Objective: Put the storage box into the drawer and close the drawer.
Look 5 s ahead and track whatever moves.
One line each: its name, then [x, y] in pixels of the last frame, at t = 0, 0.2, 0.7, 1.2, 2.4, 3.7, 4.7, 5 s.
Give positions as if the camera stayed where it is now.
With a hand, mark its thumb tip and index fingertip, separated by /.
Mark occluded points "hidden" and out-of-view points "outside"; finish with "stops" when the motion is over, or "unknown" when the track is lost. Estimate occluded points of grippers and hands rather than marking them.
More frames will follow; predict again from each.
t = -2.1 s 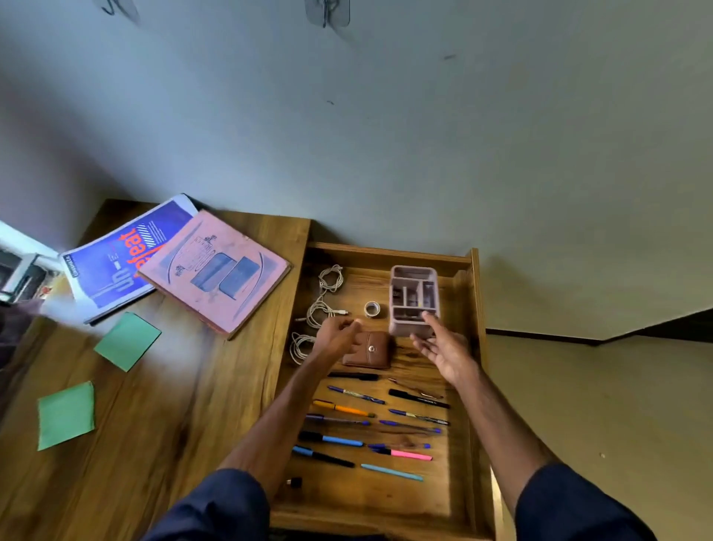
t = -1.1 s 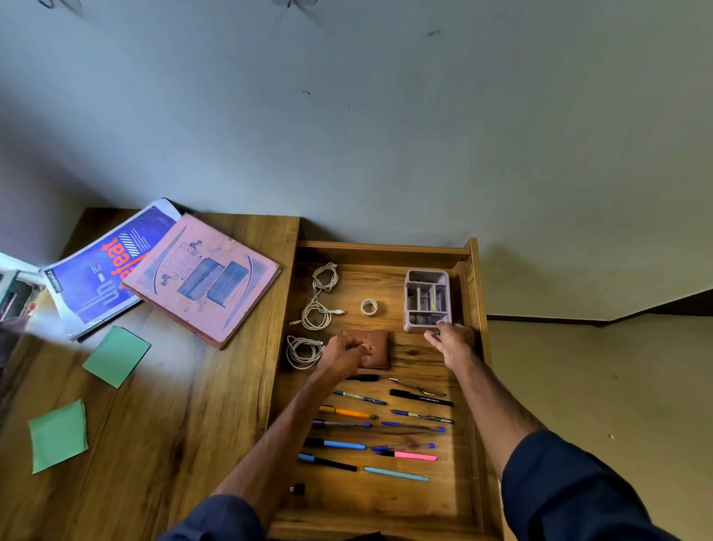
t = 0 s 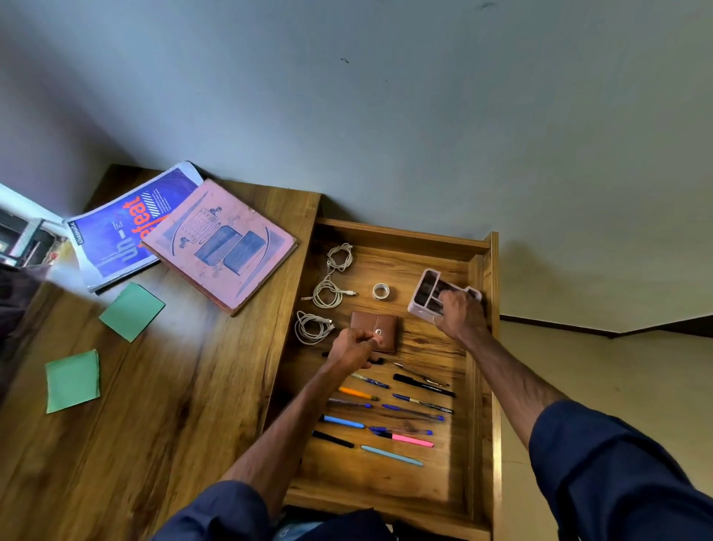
wooden drawer with pens and cables: [384, 374] [384, 374] [384, 374] [384, 374] [384, 374] [394, 357] [330, 343] [311, 340]
left hand: [378, 338]/[379, 339] [379, 334]/[379, 334] [373, 336]/[375, 336] [367, 335]/[371, 336] [534, 472]/[532, 466] [501, 392]/[517, 398] [355, 386]/[379, 386] [286, 393]/[336, 373]
right hand: [439, 315]/[444, 302] [428, 299]/[447, 293] [437, 299]/[445, 301] [440, 287]/[450, 287] [554, 441]/[546, 454] [508, 347]/[506, 350] [389, 306]/[394, 308] [325, 294]/[338, 300]

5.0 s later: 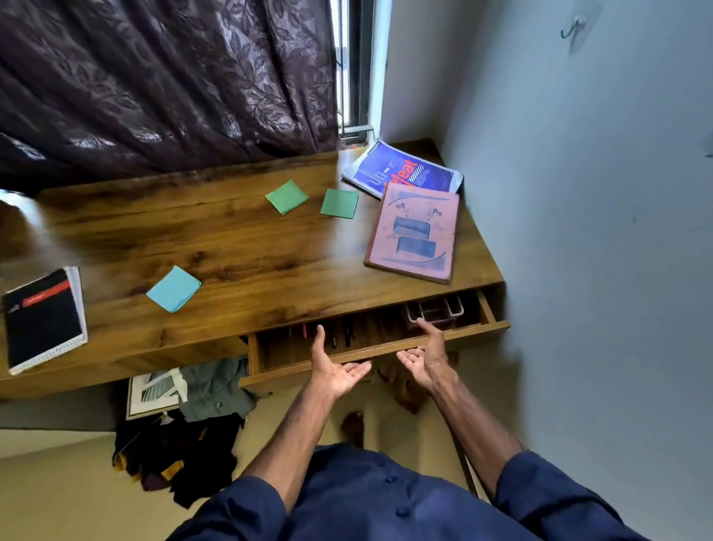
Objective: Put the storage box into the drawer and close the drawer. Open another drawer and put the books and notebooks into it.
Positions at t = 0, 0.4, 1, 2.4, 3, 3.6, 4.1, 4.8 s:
wooden drawer with pens and cables: [373, 338] [373, 322] stops
plain wooden drawer: [123, 369] [123, 369] [123, 369] [123, 369] [123, 369] [123, 369] [99, 380] [148, 390]
left hand: [326, 323]/[355, 364] [308, 301]/[338, 326] [306, 299]/[335, 320] [215, 416]/[233, 415] [64, 395]/[85, 397] [45, 379]/[82, 384] [58, 378]/[99, 372] [47, 417]/[90, 410]
right hand: [415, 320]/[417, 338] [406, 280]/[406, 306] [405, 278]/[409, 304] [300, 396]/[292, 397] [121, 391]/[127, 390] [160, 369]/[156, 384] [189, 352]/[171, 357] [184, 390]/[167, 400]

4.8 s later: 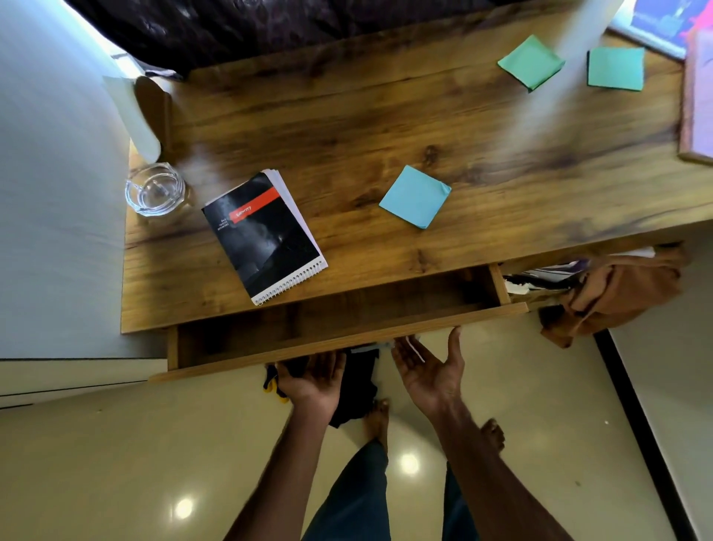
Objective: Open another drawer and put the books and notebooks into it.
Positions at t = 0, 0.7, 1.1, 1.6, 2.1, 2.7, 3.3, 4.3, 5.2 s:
plain wooden drawer: [338, 321] [336, 331] [343, 359] [357, 426] [370, 476] [364, 476] stops
purple 'undefeated' notebook: [668, 20] [668, 20] [668, 20] [668, 20] [668, 20] [668, 20] [668, 20] [668, 20] [688, 32]
left hand: [285, 352]/[318, 344] [368, 348]/[362, 347] [381, 417]/[371, 407] [409, 540]/[396, 515] outside outside outside outside outside
right hand: [453, 326]/[406, 335] [386, 343]/[401, 340] [405, 411]/[413, 404] [453, 536]/[446, 516] outside outside outside outside outside

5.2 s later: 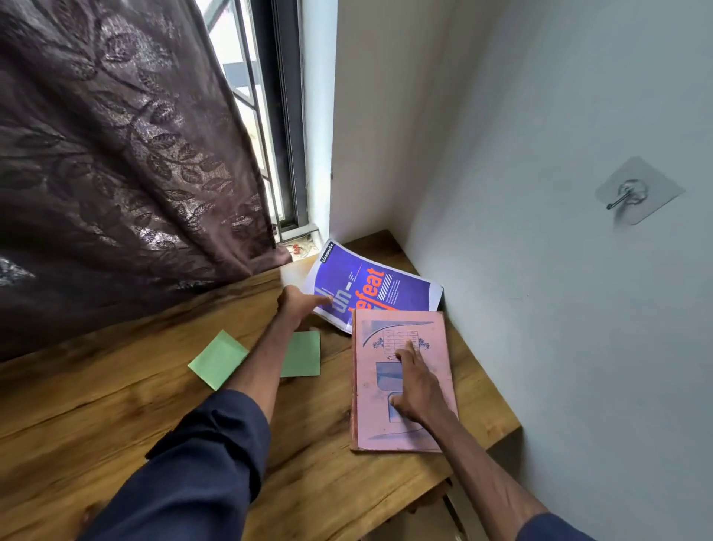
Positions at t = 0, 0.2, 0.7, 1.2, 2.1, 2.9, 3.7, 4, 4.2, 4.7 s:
purple 'undefeated' notebook: [370, 289] [377, 283] [397, 213] [430, 380] outside outside outside outside outside outside
left hand: [334, 301]/[308, 295] [335, 293]/[324, 284] [378, 228]/[368, 229] [410, 334]/[406, 296] outside outside outside outside outside outside
right hand: [390, 393]/[400, 347] [392, 393]/[401, 348] [396, 372]/[420, 335] [474, 461]/[459, 408] outside outside outside outside outside outside

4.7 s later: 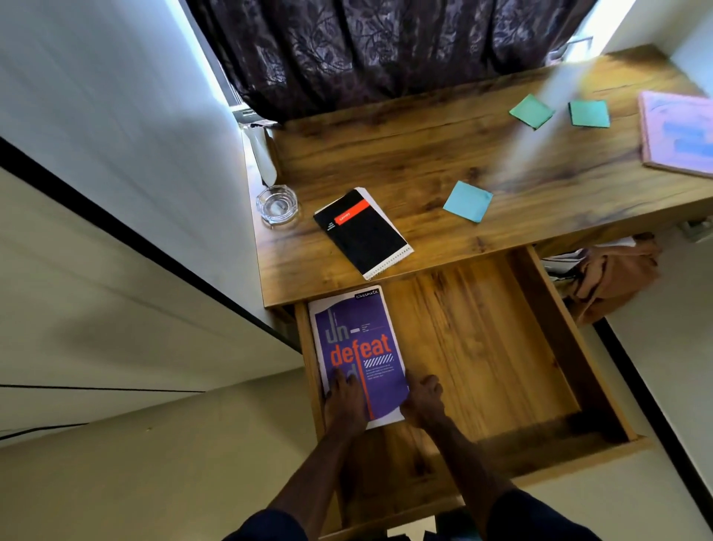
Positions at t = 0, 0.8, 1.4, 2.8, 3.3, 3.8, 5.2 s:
pink book: [682, 133] [682, 133] [682, 133] [707, 127] [683, 136] [700, 134] outside
left hand: [366, 406]/[350, 370] [454, 377]/[451, 361] outside [706, 149]/[688, 141] [692, 141]/[657, 147] outside/[698, 145] outside/[704, 365]
right hand: [401, 402]/[410, 372] [515, 385]/[522, 350] outside outside outside outside outside

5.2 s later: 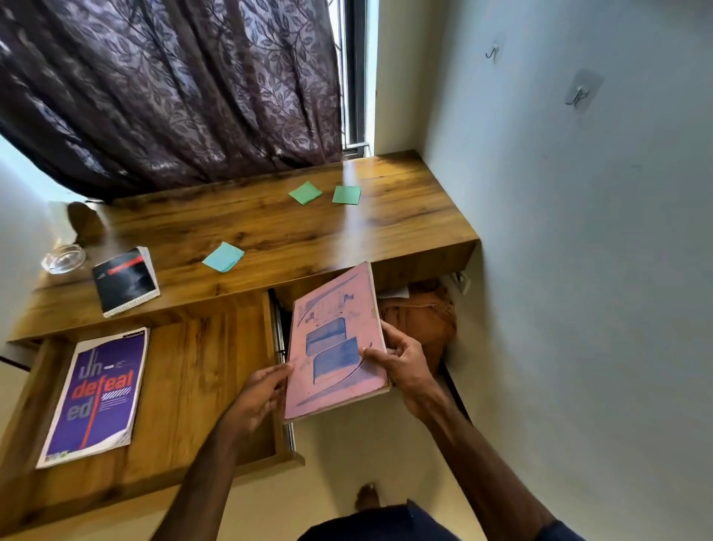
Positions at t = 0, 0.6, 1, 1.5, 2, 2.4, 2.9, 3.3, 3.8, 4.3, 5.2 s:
pink book: [334, 341] [236, 407] [151, 396] [141, 367] [140, 363] [144, 364] [156, 365] [164, 365] [152, 364] stops
black spiral notepad with red stripe: [125, 281] [125, 281] [125, 281] [125, 281] [125, 281] [125, 281] [125, 281] [125, 281] [124, 279] [158, 296] [157, 306]
left hand: [293, 369]/[299, 375] [192, 434]/[199, 431] [123, 431]/[131, 422] [124, 406]/[127, 388] [120, 416]/[129, 399] [125, 423]/[136, 401] [131, 438]/[144, 407] [125, 448]/[141, 412] [88, 306]/[76, 284] [111, 318]/[117, 308] [71, 279]/[72, 272]
right hand: [362, 350]/[370, 322] [265, 416]/[280, 384] [188, 389]/[191, 383] [174, 392]/[183, 397] [155, 387]/[158, 387] [141, 397]/[152, 396] [159, 397]/[181, 398] [146, 413]/[183, 401] [100, 319]/[117, 299] [136, 328]/[137, 328] [121, 296]/[136, 279]

